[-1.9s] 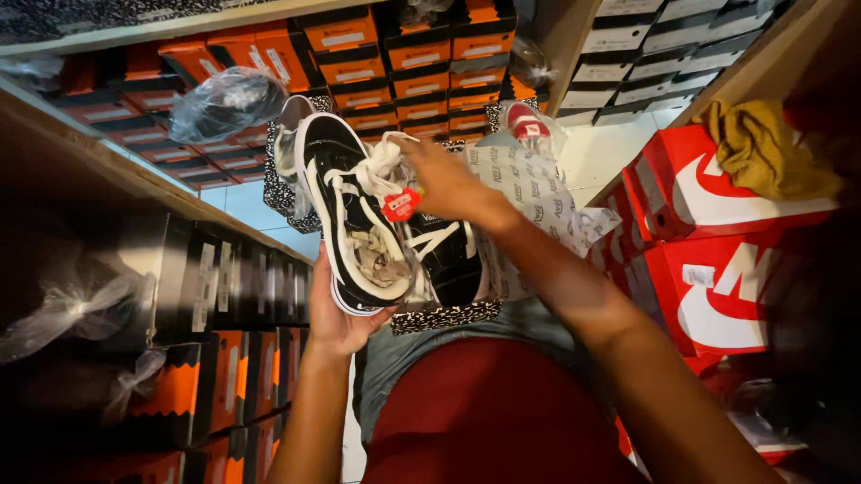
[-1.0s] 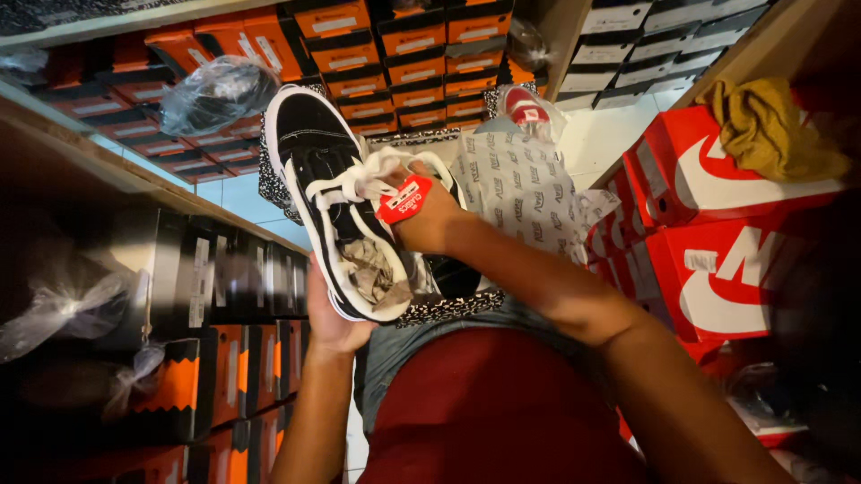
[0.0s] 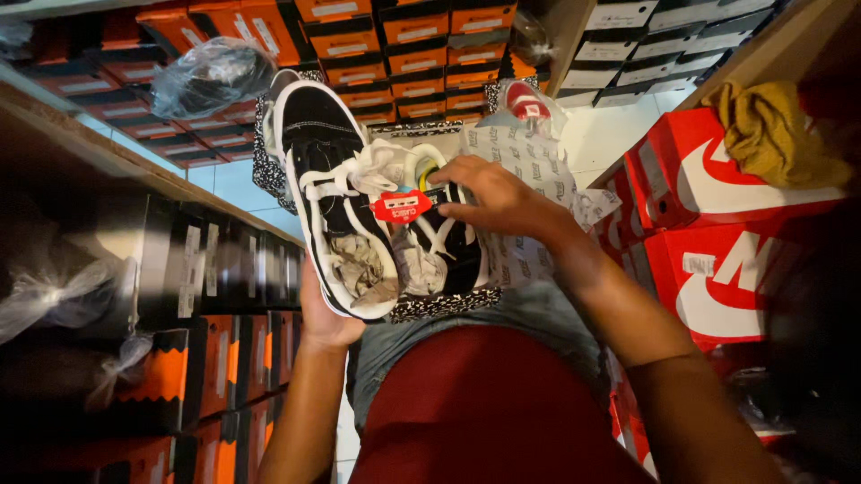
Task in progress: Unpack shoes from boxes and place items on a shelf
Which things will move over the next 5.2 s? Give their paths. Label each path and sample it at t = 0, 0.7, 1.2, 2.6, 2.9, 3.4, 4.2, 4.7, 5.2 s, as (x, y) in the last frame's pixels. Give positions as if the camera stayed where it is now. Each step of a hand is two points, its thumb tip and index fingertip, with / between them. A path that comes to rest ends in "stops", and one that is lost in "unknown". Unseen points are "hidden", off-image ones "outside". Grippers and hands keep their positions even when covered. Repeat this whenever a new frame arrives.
black sneaker with red tag: (334, 199) (335, 203) (381, 212) (340, 25) outside outside hidden hidden hidden
black sneaker with yellow and blue tag: (447, 229) (449, 183) (463, 146) (508, 37) outside outside hidden hidden hidden
open black-and-white patterned shoebox: (424, 249) (424, 249) (424, 249) (424, 249) (424, 249) (424, 249) (433, 250) (399, 225) (412, 216)
crumpled white paper wad: (422, 269) (422, 269) (422, 269) (422, 269) (422, 269) (422, 269) (422, 269) (422, 269) (454, 206)
left hand: (304, 243)/(361, 233) (307, 249)/(367, 243) (351, 251)/(396, 250) (329, 51)/(367, 62) outside outside (341, 172)/(319, 167) (275, 175)/(255, 150) (308, 183)/(286, 150)
right hand: (440, 221)/(434, 191) (455, 239)/(445, 187) (481, 169)/(464, 139) outside outside outside (476, 138)/(454, 66) (450, 187)/(428, 189) (454, 239)/(440, 206)

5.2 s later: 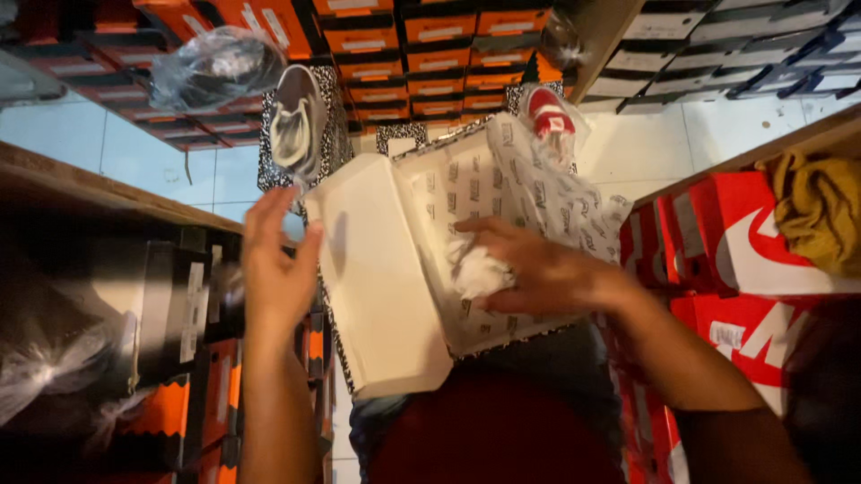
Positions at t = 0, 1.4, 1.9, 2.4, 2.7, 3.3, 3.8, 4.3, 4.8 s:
open black-and-white patterned shoebox: (428, 255) hidden hidden (431, 243) (425, 246) (410, 234) (423, 239) stops
crumpled white paper wad: (480, 272) hidden hidden hidden hidden hidden hidden outside outside
small crumpled white paper wad: (457, 245) (457, 245) (457, 245) (457, 245) (457, 245) (431, 265) (420, 176) (468, 22) outside
right hand: (479, 313)/(464, 269) outside unknown

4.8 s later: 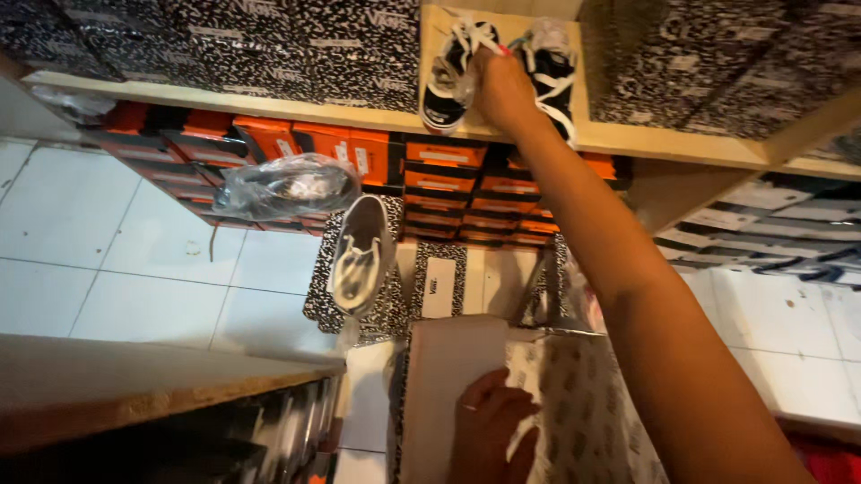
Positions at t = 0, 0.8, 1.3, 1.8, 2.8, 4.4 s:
Vans-printed tissue paper sheet: (592, 410) (592, 410) (592, 410) (544, 438) (538, 441) (540, 407)
left hand: (538, 432)/(539, 412) (509, 452)/(529, 416) outside/(566, 467) outside outside outside/(557, 464)
right hand: (482, 81)/(474, 71) (503, 136)/(474, 111) (616, 413)/(598, 336) (606, 398)/(581, 354) (529, 412)/(480, 379) unknown

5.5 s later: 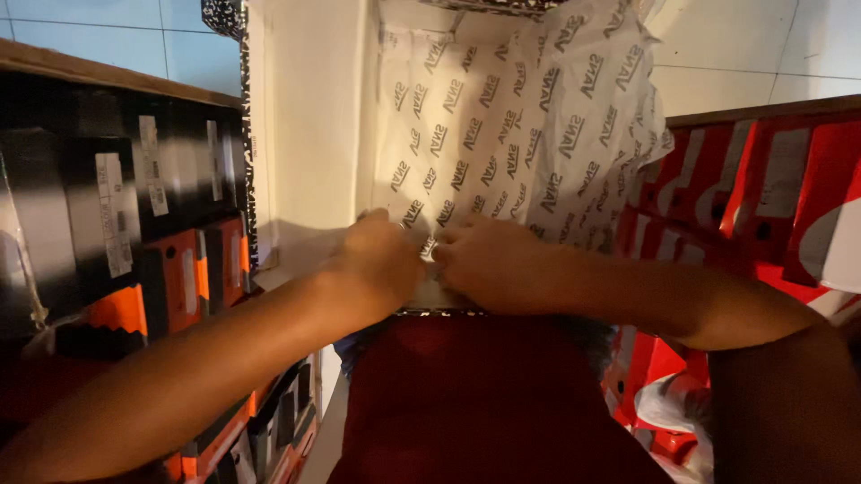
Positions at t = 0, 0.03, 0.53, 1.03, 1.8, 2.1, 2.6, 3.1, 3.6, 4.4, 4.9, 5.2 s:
open black-and-white patterned shoebox: (383, 155) (383, 155) (383, 155) (383, 155) (383, 155) (341, 122) (334, 151) (330, 139) (332, 139) (332, 140) (340, 146) (331, 144)
Vans-printed tissue paper sheet: (518, 141) (518, 140) (524, 137) (509, 145) (504, 149) (510, 119) (509, 139) (518, 151) (521, 145) (514, 142) (500, 117) (499, 124)
left hand: (409, 276)/(394, 281) (411, 276)/(397, 282) (431, 264)/(425, 237) (415, 275)/(416, 279) (430, 245)/(478, 177) (429, 212)/(442, 120) (408, 201)/(417, 157) (386, 166)/(402, 120) (390, 181)/(399, 96) (373, 197)/(408, 121) (384, 217)/(412, 118) (381, 213)/(406, 115)
right hand: (453, 287)/(462, 286) (453, 285)/(462, 284) (467, 190)/(421, 148) (460, 138)/(390, 87) unknown

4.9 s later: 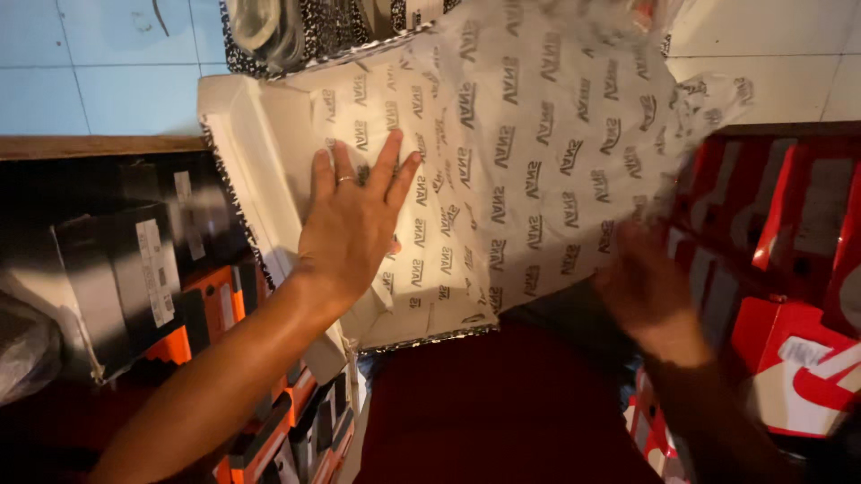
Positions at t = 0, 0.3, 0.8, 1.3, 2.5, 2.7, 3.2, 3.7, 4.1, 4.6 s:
open black-and-white patterned shoebox: (343, 202) (336, 198) (331, 208) (323, 211) stops
Vans-printed tissue paper sheet: (504, 155) (503, 162) (503, 159) (502, 152) (494, 146) (491, 145) (488, 144) (492, 155) stops
left hand: (394, 256)/(415, 162) (392, 251)/(409, 160) (374, 231)/(444, 164) (390, 216)/(435, 178) (394, 219)/(400, 176) (392, 220)/(406, 179) (389, 223)/(417, 173) (394, 235)/(429, 181) (393, 228)/(431, 180) (391, 223)/(434, 180)
right hand: (610, 243)/(628, 240) (665, 239)/(653, 215) (617, 240)/(619, 238) (442, 171)/(463, 134) (337, 164)/(313, 128) (328, 165)/(304, 112) (426, 229)/(408, 171) (431, 318)/(403, 310) (413, 317)/(400, 318) (395, 332)/(392, 331)

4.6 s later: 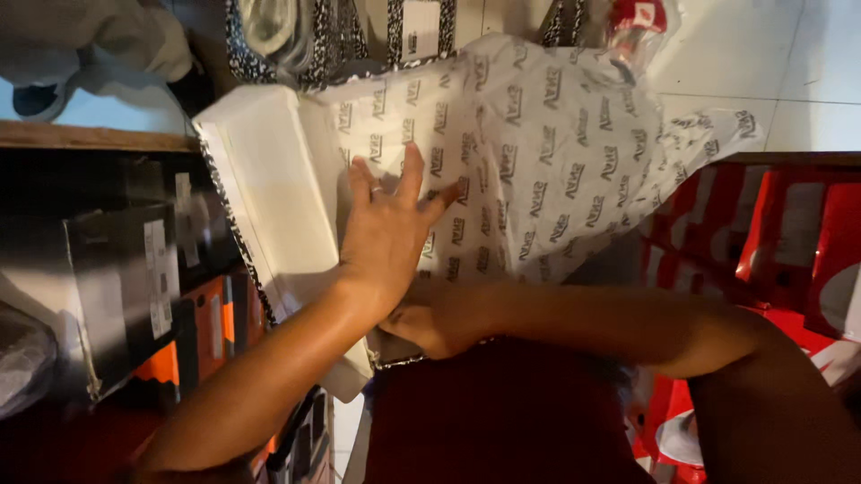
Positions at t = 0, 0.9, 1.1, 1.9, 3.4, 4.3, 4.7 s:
open black-and-white patterned shoebox: (352, 215) (352, 215) (352, 215) (375, 220) (348, 238) (341, 220) (351, 230)
Vans-printed tissue paper sheet: (511, 168) (523, 163) (524, 164) (533, 164) (408, 181) (479, 156) (495, 138)
left hand: (411, 234)/(455, 193) (405, 229)/(444, 201) (406, 232)/(424, 207) (406, 264)/(446, 197) (347, 188)/(339, 161) (379, 169)/(351, 147) (401, 172)/(377, 141)
right hand: (413, 343)/(409, 342) (424, 144)/(432, 124) (424, 160)/(427, 146) (456, 138)/(455, 48) (450, 139)/(439, 84) (577, 202)/(590, 185) (629, 107)/(610, 107)

